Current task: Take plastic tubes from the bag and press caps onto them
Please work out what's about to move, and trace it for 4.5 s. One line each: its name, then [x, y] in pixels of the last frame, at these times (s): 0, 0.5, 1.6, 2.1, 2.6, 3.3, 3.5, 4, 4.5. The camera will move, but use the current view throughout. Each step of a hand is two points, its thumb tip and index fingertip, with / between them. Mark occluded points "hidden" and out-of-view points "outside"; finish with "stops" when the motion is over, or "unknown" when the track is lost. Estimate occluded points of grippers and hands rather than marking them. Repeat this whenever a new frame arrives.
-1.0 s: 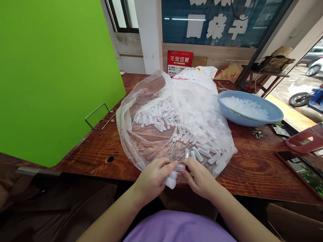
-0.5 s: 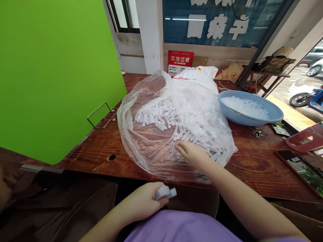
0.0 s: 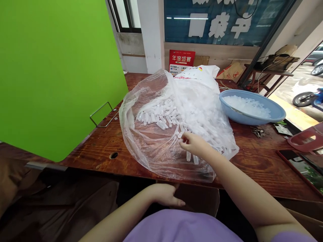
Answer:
clear plastic tube: hidden hidden [185, 178] [185, 177] [183, 188] [165, 166] [166, 166] [195, 163] [198, 161]
left hand: [185, 208]/[188, 198] [187, 157]/[189, 156] [188, 176]/[185, 186] [185, 181]/[184, 180] [186, 195]/[183, 196] [168, 166]/[162, 173] [167, 165]/[166, 168] [193, 159]/[197, 154] [197, 160]/[201, 150]
right hand: [182, 143]/[183, 143] [197, 167]/[198, 168] [192, 183]/[185, 179] [191, 167]/[191, 178] [187, 183]/[188, 187] [178, 136]/[179, 136] [175, 137]/[177, 134] [199, 130]/[197, 132] [209, 161]/[207, 155]

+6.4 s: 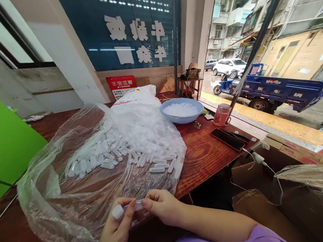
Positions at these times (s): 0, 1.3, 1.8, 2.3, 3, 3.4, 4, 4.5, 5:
clear plastic tube: hidden hidden hidden hidden [126, 206] [123, 208] [116, 217] [109, 172] [114, 182]
right hand: [140, 202]/[148, 208] [129, 165]/[131, 159] [148, 155]/[151, 151] [162, 173]/[162, 164] [136, 205]/[138, 205] [131, 203]/[135, 203] [118, 201]/[131, 211] [125, 168]/[127, 163] [123, 177]/[119, 173]

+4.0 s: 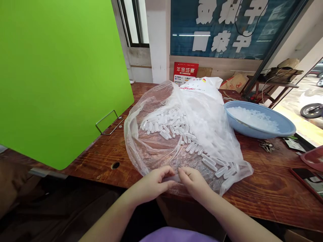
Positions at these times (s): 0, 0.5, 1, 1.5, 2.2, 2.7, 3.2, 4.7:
clear plastic tube: [173, 179] [166, 141] [168, 151] [180, 189] [178, 189] [167, 134] [172, 147] [174, 183]
clear plastic tube: hidden hidden hidden [185, 178] [179, 177] hidden hidden [180, 183]
left hand: [178, 183]/[178, 182] [164, 139]/[164, 139] [163, 151]/[169, 146] [176, 180]/[187, 170] [174, 180]/[180, 172] [161, 137]/[167, 134] [172, 148]/[171, 146] [194, 188]/[192, 186]
right hand: [176, 169]/[181, 183] [177, 144]/[178, 141] [179, 152]/[177, 147] [192, 182]/[187, 176] [181, 175]/[183, 186] [178, 137]/[176, 137] [180, 146]/[179, 145] [214, 191]/[210, 190]

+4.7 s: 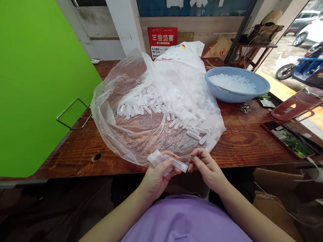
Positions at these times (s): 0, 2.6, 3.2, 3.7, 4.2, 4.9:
left hand: [174, 160]/[173, 158] [169, 141]/[169, 144] [184, 122]/[181, 120] [178, 120]/[178, 120] [169, 118]/[167, 129] [163, 126]/[159, 127]
right hand: [194, 157]/[191, 157] [188, 147]/[187, 139] [186, 149]/[184, 146] [184, 149]/[182, 144] [175, 145]/[170, 141] [178, 142]/[170, 137]

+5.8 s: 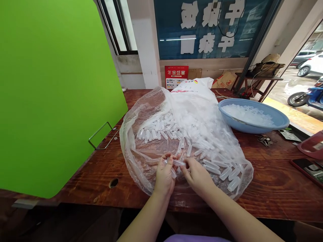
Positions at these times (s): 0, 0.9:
clear plastic tube: [178, 163] [168, 169]
left hand: [174, 157]/[169, 156] [162, 151]/[162, 160]
right hand: [181, 163]/[183, 172] [173, 139]/[175, 138]

